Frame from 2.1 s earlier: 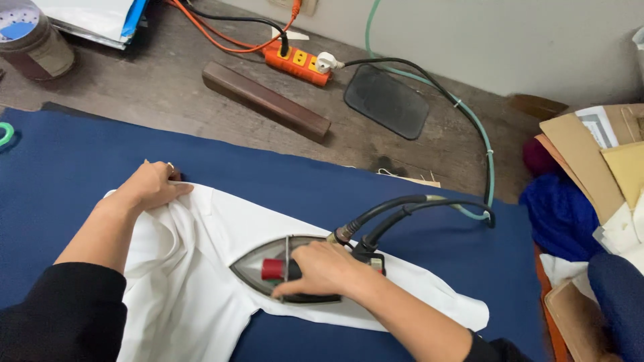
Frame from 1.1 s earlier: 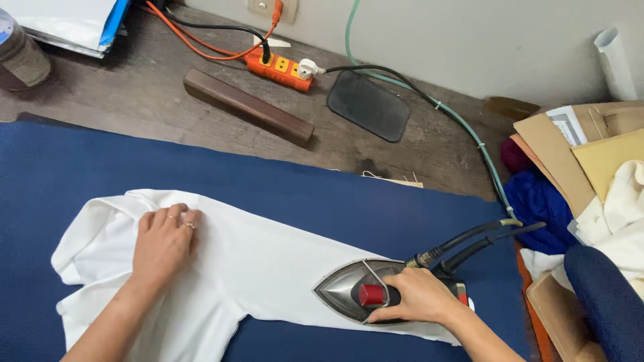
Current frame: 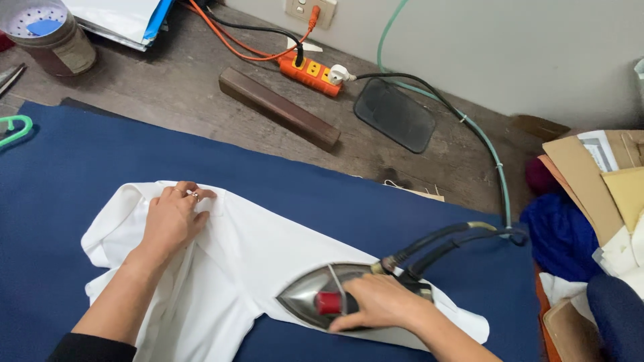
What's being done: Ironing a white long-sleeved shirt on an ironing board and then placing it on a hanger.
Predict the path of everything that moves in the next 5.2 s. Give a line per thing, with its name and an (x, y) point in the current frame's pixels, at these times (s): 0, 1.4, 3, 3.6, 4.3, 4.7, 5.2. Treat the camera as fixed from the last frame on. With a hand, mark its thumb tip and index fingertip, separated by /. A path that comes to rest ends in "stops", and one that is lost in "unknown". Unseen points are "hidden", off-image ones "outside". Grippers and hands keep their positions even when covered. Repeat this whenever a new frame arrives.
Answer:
steam iron with black handle: (347, 299) (442, 223) stops
white long-sleeved shirt: (221, 271) (224, 269) (241, 229) (213, 249) (230, 260) (232, 257) (252, 262)
left hand: (202, 215)/(212, 197) (151, 201)/(136, 202) unknown
right hand: (330, 333)/(353, 306) (461, 254)/(458, 250) (511, 342)/(513, 332) outside/(517, 358) (494, 303)/(489, 303) (507, 326)/(496, 320) (517, 343)/(502, 348)

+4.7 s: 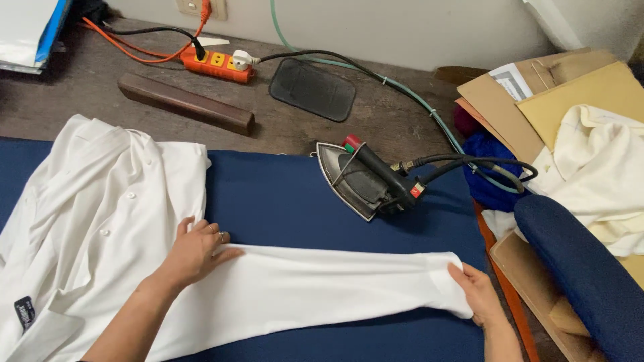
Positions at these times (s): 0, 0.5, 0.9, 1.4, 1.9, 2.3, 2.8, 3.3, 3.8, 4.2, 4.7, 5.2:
steam iron with black handle: (365, 181) (365, 181) (365, 181) (365, 181) (365, 181) (365, 181) (365, 181) (365, 181) (365, 181) (365, 181) (360, 189) (352, 282)
left hand: (240, 253)/(226, 247) (255, 341)/(274, 316) (200, 346)/(218, 310) (292, 314)/(307, 292) (280, 290)/(294, 271) (288, 306)/(309, 276) (314, 306)/(323, 274) (278, 295)/(282, 263) (238, 309)/(236, 270) (149, 333)/(131, 307) (181, 328)/(176, 309) (246, 277)/(249, 249)
right hand: (448, 267)/(441, 266) (457, 281)/(448, 290) (452, 291)/(451, 288) (336, 305)/(331, 293) (413, 261)/(407, 252) (417, 271)/(418, 266) (341, 295)/(342, 265) (356, 286)/(363, 261) (374, 276)/(386, 249) (389, 211)/(403, 186) (342, 176)/(361, 186) (334, 283)/(343, 272)

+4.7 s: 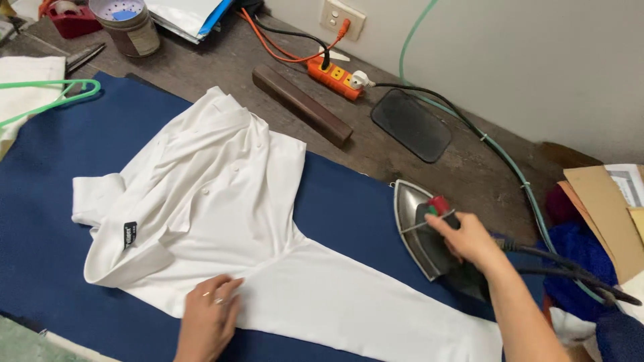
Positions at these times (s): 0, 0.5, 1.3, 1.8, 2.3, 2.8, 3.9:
steam iron with black handle: (438, 236) (403, 324) (325, 297) (286, 304) (388, 324) (412, 334) (347, 259)
left hand: (237, 299)/(239, 280) (303, 276)/(314, 251) (176, 301)/(180, 275) (197, 302)/(181, 271) (194, 301)/(180, 268) (293, 273)/(300, 246) (108, 292)/(101, 266)
right hand: (428, 218)/(443, 235) (391, 319)/(399, 311) (300, 317)/(338, 301) (259, 341)/(302, 310) (376, 352)/(401, 338) (395, 360)/(426, 346) (328, 257)/(337, 255)

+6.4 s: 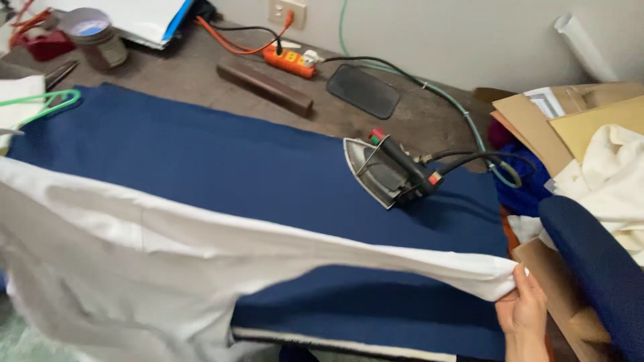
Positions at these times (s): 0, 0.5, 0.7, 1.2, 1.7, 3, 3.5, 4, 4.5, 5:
white long-sleeved shirt: (171, 266) (199, 219) (202, 219) (231, 209) (231, 201) (250, 202) (236, 203) stops
right hand: (518, 267)/(512, 264) (501, 244)/(495, 246) (496, 263)/(486, 266) (458, 280)/(456, 285) (446, 271)/(442, 274) (462, 268)/(468, 269) (354, 253)/(360, 235) (314, 251)/(321, 226) (391, 229)/(406, 214) (372, 140)/(381, 154)

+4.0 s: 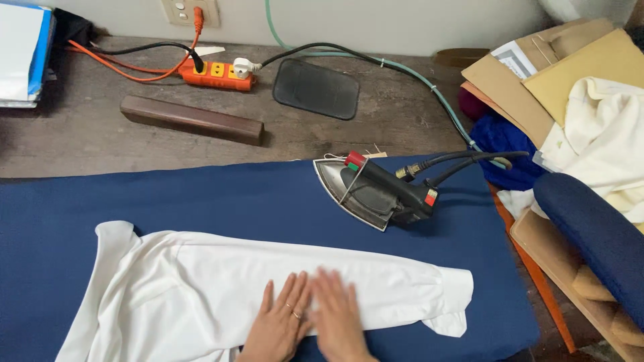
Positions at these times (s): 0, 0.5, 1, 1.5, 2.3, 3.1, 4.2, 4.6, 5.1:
steam iron with black handle: (371, 191) (371, 191) (370, 189) (347, 283) (255, 277) (373, 292) (349, 203) (347, 200) (352, 205)
white long-sleeved shirt: (221, 294) (221, 294) (221, 294) (221, 294) (221, 294) (221, 294) (199, 302) (162, 330) (261, 361)
left hand: (306, 318)/(305, 281) (209, 290)/(191, 257) (155, 299)/(143, 282) (184, 277)/(165, 292) (180, 264)/(169, 281) (191, 270)/(172, 278) (113, 277)/(107, 288) (67, 301)/(75, 312) outside
right hand: (320, 308)/(320, 276) (400, 268)/(410, 244) (353, 172)/(367, 185) (326, 283)/(338, 274) (209, 293)/(256, 277) (347, 306)/(375, 299) (325, 190)/(348, 200) (328, 185)/(340, 180) outside/(278, 340)

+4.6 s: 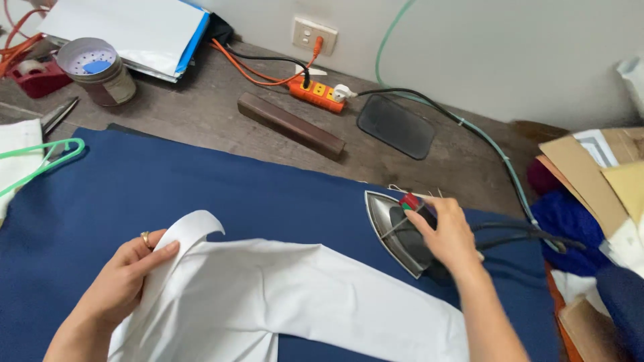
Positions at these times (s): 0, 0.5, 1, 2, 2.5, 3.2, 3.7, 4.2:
white long-sleeved shirt: (257, 297) outside outside outside outside outside outside outside
left hand: (180, 247)/(183, 258) outside outside outside outside outside outside outside
right hand: (407, 216)/(417, 215) outside/(339, 342) outside unknown

